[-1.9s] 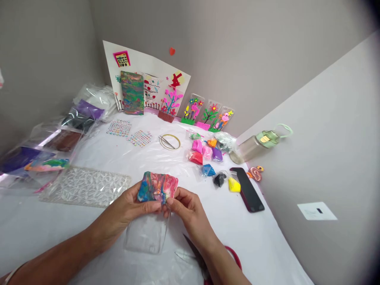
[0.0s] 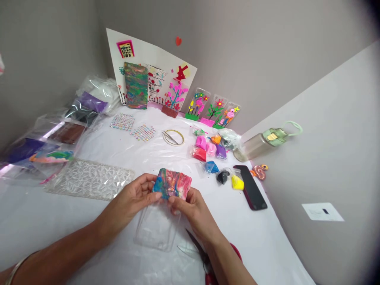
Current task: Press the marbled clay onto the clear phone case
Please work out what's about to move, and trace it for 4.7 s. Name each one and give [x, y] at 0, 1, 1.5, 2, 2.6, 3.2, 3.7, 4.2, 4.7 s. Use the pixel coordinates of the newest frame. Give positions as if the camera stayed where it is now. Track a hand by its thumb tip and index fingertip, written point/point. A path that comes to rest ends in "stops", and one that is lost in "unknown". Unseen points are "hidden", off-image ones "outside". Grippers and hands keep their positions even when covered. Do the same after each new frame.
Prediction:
clear phone case with marbled clay: [164, 208] [168, 209] [168, 209] [168, 210] [166, 212] [164, 216] [172, 220] [151, 235] [145, 228]
left hand: [167, 193]/[164, 183] [166, 193]/[161, 197] [167, 196]/[161, 201] [167, 200]/[164, 203] [167, 204]/[162, 202] [163, 185]/[155, 197] [166, 190]/[166, 198] [165, 202]/[158, 208] [161, 195]/[160, 195]
right hand: [167, 197]/[169, 204] [168, 194]/[168, 197] [168, 194]/[167, 195] [167, 197]/[167, 198] [165, 199]/[166, 200] [166, 200]/[162, 200] [173, 189]/[164, 192] [178, 199]/[177, 174] [162, 204]/[160, 203]

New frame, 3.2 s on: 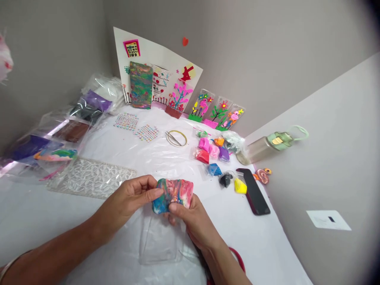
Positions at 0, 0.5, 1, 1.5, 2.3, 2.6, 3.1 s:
clear phone case with marbled clay: [167, 219] [176, 224] [154, 239] [147, 231] [144, 227] [145, 228] [147, 221]
left hand: [167, 188]/[158, 199] [171, 194]/[170, 201] [169, 205]/[161, 211] [164, 198]/[163, 197] [162, 199]/[164, 201] [160, 198]/[164, 202] [159, 194]/[163, 195]
right hand: [169, 203]/[165, 202] [176, 192]/[167, 195] [182, 202]/[181, 176] [165, 207]/[163, 206] [160, 206]/[155, 207] [159, 205]/[155, 208] [163, 201]/[159, 202]

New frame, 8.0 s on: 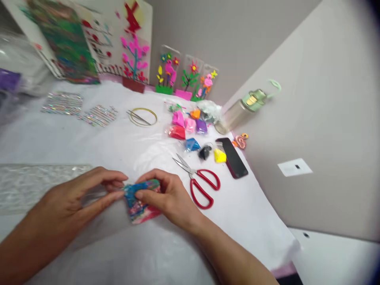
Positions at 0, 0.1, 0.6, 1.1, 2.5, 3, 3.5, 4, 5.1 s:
clear phone case with marbled clay: [126, 211] [121, 212] [118, 209] [117, 212] [117, 215] [117, 211] [113, 215] [111, 219] [108, 216]
left hand: [124, 194]/[122, 181] [122, 190]/[126, 188] [118, 190]/[132, 185] [120, 190]/[131, 187] [120, 189]/[130, 194] [122, 185]/[128, 192] [124, 191]/[129, 197] [126, 195]/[127, 202] [116, 192]/[126, 187]
right hand: [130, 195]/[137, 187] [131, 195]/[137, 188] [129, 192]/[137, 188] [128, 193]/[136, 190] [130, 193]/[136, 191] [131, 191]/[137, 187] [125, 198]/[134, 188] [126, 197]/[134, 202] [128, 196]/[130, 195]

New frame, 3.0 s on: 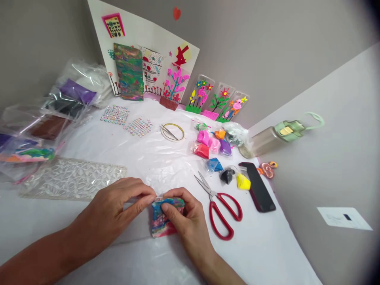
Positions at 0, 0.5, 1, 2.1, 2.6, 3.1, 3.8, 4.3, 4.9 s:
clear phone case with marbled clay: [146, 220] [143, 223] [141, 228] [140, 223] [141, 234] stops
black smartphone: [258, 187] [258, 187] [258, 187] [258, 187] [258, 187] [258, 187] [257, 183] [254, 180] [257, 185]
yellow clay packet: [243, 182] [243, 182] [243, 182] [243, 182] [243, 182] [243, 182] [243, 182] [240, 178] [222, 171]
black clay packet: [227, 176] [227, 176] [227, 176] [227, 176] [227, 176] [227, 176] [227, 176] [227, 177] [213, 179]
left hand: [153, 196]/[155, 202] [153, 201]/[155, 208] [155, 206]/[154, 213] [148, 201]/[156, 198] [152, 206]/[165, 207] [154, 212]/[158, 206] stops
right hand: [161, 204]/[164, 200] [157, 211]/[162, 201] [158, 210]/[161, 215] [160, 209]/[158, 207] [160, 209]/[155, 215] [257, 178]/[250, 177] [248, 185]/[260, 175] [244, 185]/[246, 173] [265, 192]/[262, 179]

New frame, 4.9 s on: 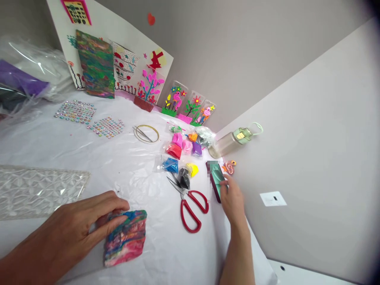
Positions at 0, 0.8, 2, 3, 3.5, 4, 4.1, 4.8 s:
clear phone case with marbled clay: [104, 246] [105, 246] [108, 249] [111, 250] [114, 243] [114, 244] [114, 243] [109, 243]
left hand: [121, 216]/[126, 211] [111, 215]/[125, 208] [125, 218]/[128, 217] [126, 220]/[130, 226] [127, 220]/[130, 222] [129, 220]/[133, 209] [128, 219]/[134, 207] [125, 214]/[131, 217]
right hand: [226, 186]/[224, 175] [226, 184]/[226, 168] [212, 181]/[210, 171] [133, 222]/[132, 219] [133, 218]/[131, 217] [136, 216]/[133, 218] [133, 219]/[134, 213] [130, 221]/[133, 216]

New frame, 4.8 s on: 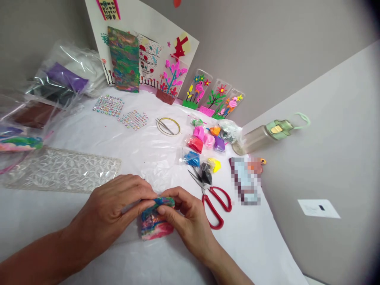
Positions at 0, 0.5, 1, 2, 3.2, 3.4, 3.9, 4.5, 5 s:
clear phone case with marbled clay: [139, 224] [137, 229] [134, 233] [135, 224] [137, 225] [137, 225] [140, 223] [146, 228] [144, 228]
right hand: [157, 208]/[159, 204] [155, 208]/[156, 209] [150, 213]/[153, 209] [165, 202]/[165, 202] [164, 206]/[159, 206] [165, 206]/[159, 207] [166, 201]/[161, 205] [162, 205]/[155, 210] [157, 210]/[154, 212]

